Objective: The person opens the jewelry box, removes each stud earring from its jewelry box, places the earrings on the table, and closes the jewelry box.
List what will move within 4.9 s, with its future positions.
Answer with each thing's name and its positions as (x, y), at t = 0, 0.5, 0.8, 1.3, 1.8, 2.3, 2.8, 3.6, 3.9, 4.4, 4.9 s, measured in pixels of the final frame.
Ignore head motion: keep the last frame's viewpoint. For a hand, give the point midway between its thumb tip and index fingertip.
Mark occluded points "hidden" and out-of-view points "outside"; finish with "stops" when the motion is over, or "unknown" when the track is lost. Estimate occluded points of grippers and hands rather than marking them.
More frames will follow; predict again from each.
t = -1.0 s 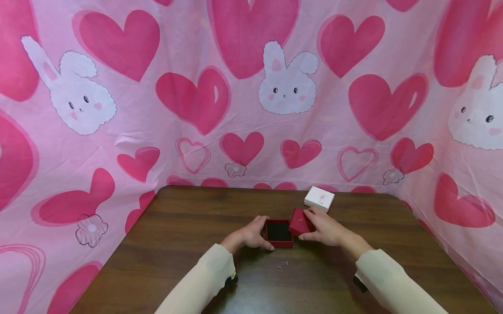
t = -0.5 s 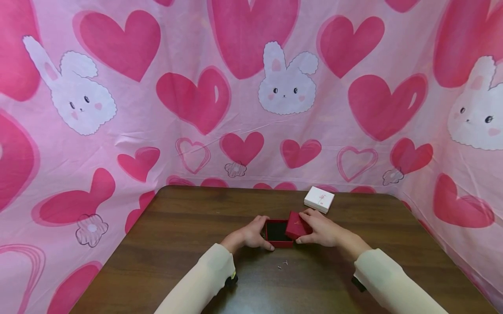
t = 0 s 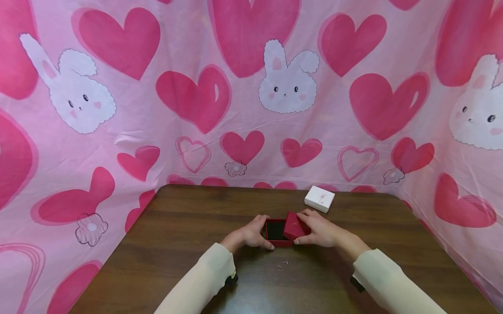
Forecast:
red jewelry box lid: (295, 226) (289, 227) (287, 227) (282, 226) (278, 226) (276, 226) (275, 227) (274, 230) stops
red jewelry box base with black insert: (277, 233) (275, 233) (274, 233) (272, 235) (273, 239) (273, 240) (273, 241) (273, 243) stops
right hand: (296, 230) (290, 232) (288, 231) (283, 231) (278, 230) (276, 231) (276, 232) (275, 236) stops

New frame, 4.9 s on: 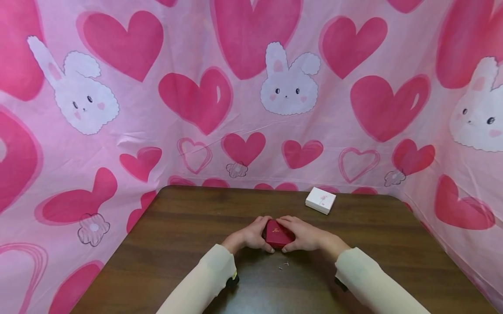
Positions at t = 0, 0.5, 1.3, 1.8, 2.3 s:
red jewelry box lid: (277, 233) (278, 232) (279, 225) (281, 214) (284, 212)
red jewelry box base with black insert: (277, 245) (278, 245) (279, 237) (279, 225) (282, 222)
left hand: (274, 238) (274, 237) (274, 227) (274, 223) (272, 227)
right hand: (279, 237) (282, 237) (283, 229) (286, 219) (288, 217)

